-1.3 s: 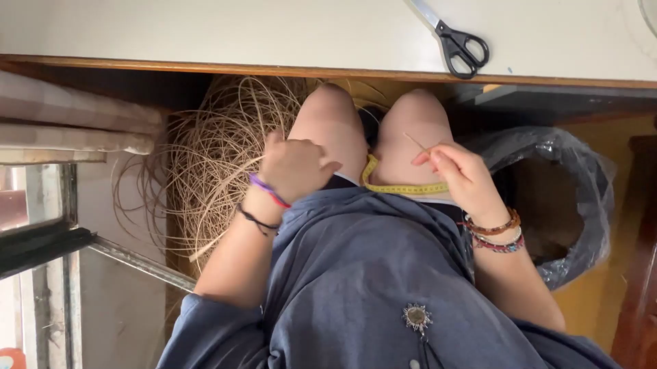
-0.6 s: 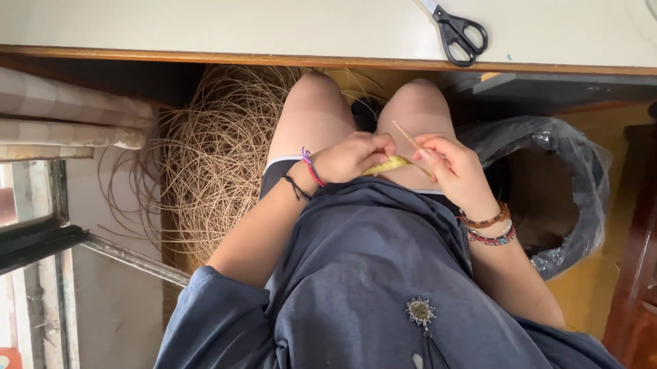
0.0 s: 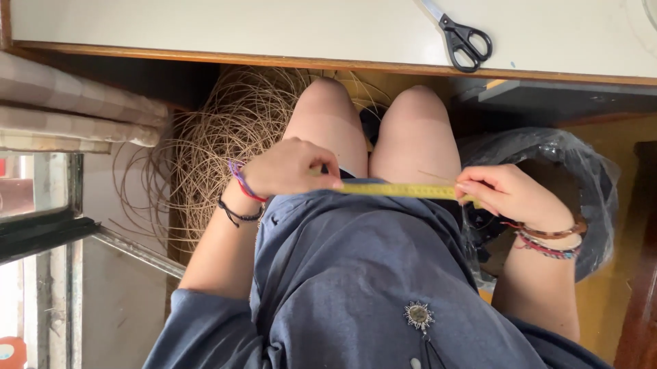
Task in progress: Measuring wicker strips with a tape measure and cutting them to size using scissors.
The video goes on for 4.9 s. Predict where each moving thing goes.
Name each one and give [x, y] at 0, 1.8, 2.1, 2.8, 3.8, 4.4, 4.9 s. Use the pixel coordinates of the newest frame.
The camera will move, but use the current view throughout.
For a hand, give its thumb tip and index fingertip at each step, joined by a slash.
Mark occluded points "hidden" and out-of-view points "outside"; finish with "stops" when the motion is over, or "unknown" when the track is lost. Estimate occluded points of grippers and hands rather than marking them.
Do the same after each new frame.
yellow tape measure: [398, 190] [304, 163] [392, 189] [400, 196] [422, 195] [415, 192] [426, 192]
long wicker strip: [439, 178] [390, 186] [389, 186] [403, 192] [425, 191] [417, 189] [430, 190]
left hand: [342, 184]/[333, 185] [386, 189]/[382, 183] [329, 176]/[327, 176] [372, 187]/[373, 185] [377, 185]/[371, 186] [350, 179]/[349, 186] [373, 186]/[371, 191]
right hand: [460, 186]/[459, 204] [399, 190]/[401, 199] [460, 193]/[456, 203] [444, 197]/[435, 199] [488, 201]/[477, 207] [493, 196]/[478, 194] [501, 197]/[492, 192]

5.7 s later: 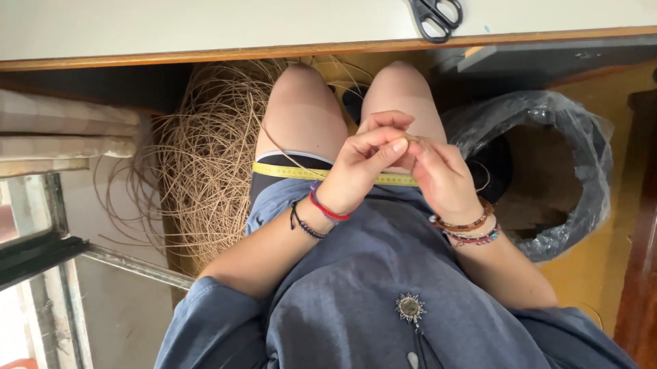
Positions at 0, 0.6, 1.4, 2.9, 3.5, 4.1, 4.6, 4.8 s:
yellow tape measure: [308, 173] [308, 173] [308, 173] [308, 173] [308, 173] [308, 173] [271, 181] [364, 182]
long wicker strip: [409, 138] [392, 154] [418, 156] [374, 160] [372, 155] [331, 113] [311, 142] [333, 138]
left hand: [404, 145]/[415, 147] [393, 157]/[389, 147] [416, 190]/[423, 134] [340, 167]/[336, 177] [354, 164]/[353, 162] [299, 148]/[292, 128] [364, 188]/[354, 178] [345, 178]/[335, 178]
right hand: [412, 143]/[398, 154] [397, 160]/[386, 163] [420, 174]/[425, 180] [411, 160]/[408, 162] [393, 148]/[383, 151] [388, 126]/[383, 124] [368, 153]/[363, 151] [413, 156]/[410, 154]

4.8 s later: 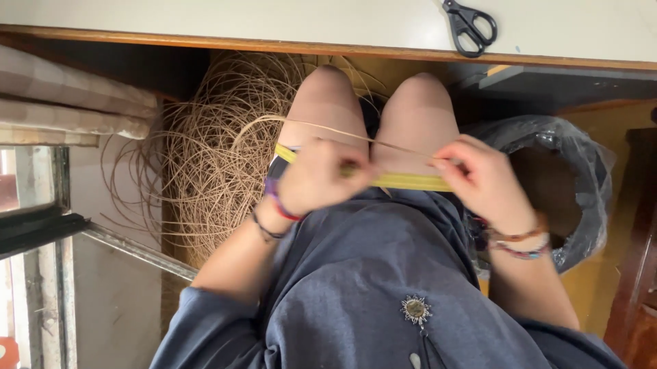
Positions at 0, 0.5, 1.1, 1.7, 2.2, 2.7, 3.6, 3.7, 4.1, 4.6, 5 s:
yellow tape measure: [395, 180] [406, 188] [406, 174] [408, 184] [402, 166] [400, 157] [425, 180] [426, 177] [414, 170] [413, 171] [417, 163]
long wicker strip: [359, 137] [358, 138] [366, 131] [357, 141] [354, 136] [336, 124] [343, 127] [335, 126] [405, 169] [407, 170] [411, 162]
left hand: [374, 176]/[362, 175] [388, 184]/[387, 176] [374, 181]/[374, 170] [398, 181]/[397, 171] [401, 159]/[402, 161] [363, 133]/[363, 145] [421, 166]/[415, 169] [413, 163]/[406, 165] [367, 152]/[362, 156] [362, 152]/[357, 156] [363, 144]/[358, 149]
right hand: [437, 163]/[434, 160] [447, 164]/[442, 161] [449, 161]/[445, 161] [412, 163]/[411, 161] [405, 153]/[399, 146] [435, 167]/[426, 162] [430, 177]/[423, 180] [441, 176]/[428, 172] [465, 178]/[455, 178] [467, 181]/[456, 183] [469, 176]/[458, 175]

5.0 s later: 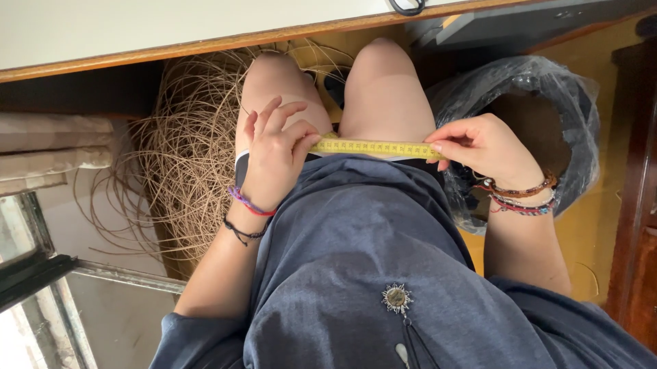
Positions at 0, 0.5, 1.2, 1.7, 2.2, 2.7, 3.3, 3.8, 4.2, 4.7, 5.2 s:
yellow tape measure: [372, 148] [408, 140] [356, 155] stops
black-handled scissors: [407, 5] [407, 5] [407, 5] outside [432, 101] [382, 153] [373, 139] outside outside stops
long wicker strip: [372, 145] [394, 136] [384, 120] [357, 87] [346, 88] [388, 120] [372, 91] [354, 94] [330, 90] [377, 69] [346, 119]
left hand: [317, 136]/[315, 141] [391, 140]/[392, 123] [361, 123]/[359, 122] [323, 96]/[328, 101] [320, 92]/[324, 100] [359, 136]/[359, 144] [341, 134]/[343, 157] [320, 108]/[336, 124] [333, 101]/[346, 110] [357, 105]/[364, 115] [346, 109]/[351, 120]
right hand: [435, 147]/[423, 148] [424, 144]/[417, 141] [408, 100]/[398, 90] [407, 21]/outside [422, 129]/[430, 83] [374, 192]/[371, 163] [373, 178]/[375, 159] [394, 13]/outside [362, 70]/[342, 62] [383, 89]/[365, 82] [364, 126]/[354, 129]

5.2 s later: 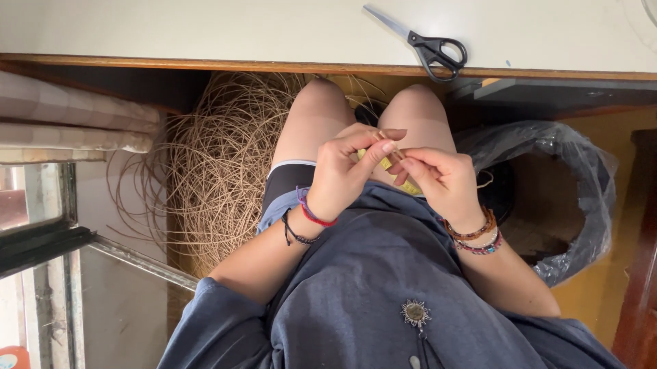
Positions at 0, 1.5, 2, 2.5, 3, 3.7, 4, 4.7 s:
long wicker strip: [392, 149] [425, 173] [435, 167] [403, 135] [407, 140] [397, 149] [418, 182] [380, 159]
left hand: [397, 140]/[398, 150] [406, 173]/[406, 174] [392, 184]/[391, 129] [307, 154]/[299, 143] [320, 155]/[325, 151] [315, 166]/[310, 152] [422, 198]/[421, 158] [312, 169]/[313, 156]
right hand: [406, 158]/[395, 158] [440, 170]/[437, 169] [467, 171]/[464, 166] [506, 165]/[503, 162] [500, 162]/[499, 160] [483, 165]/[479, 163] [424, 183]/[429, 187] [450, 169]/[451, 171]

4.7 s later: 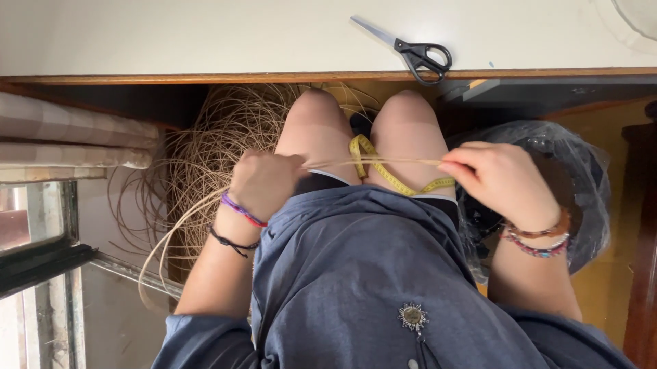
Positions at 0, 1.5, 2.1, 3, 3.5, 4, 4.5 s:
black-handled scissors: [411, 52] [411, 52] [411, 52] [411, 52] [406, 62] [408, 157] [397, 156]
long wicker strip: [375, 160] [396, 156] [392, 167] [389, 146] [378, 128] [378, 123] [407, 123]
left hand: [309, 174]/[309, 161] [354, 168]/[366, 163] [374, 175]/[371, 172] [383, 157]/[381, 142] [342, 140]/[344, 150] [357, 133]/[361, 138] [365, 158]/[369, 170]
right hand: [443, 166]/[444, 168] [428, 162]/[427, 161] [415, 168]/[413, 168] [402, 135]/[402, 131] [428, 78]/[420, 54] [401, 191]/[398, 173] [389, 185]/[394, 179]

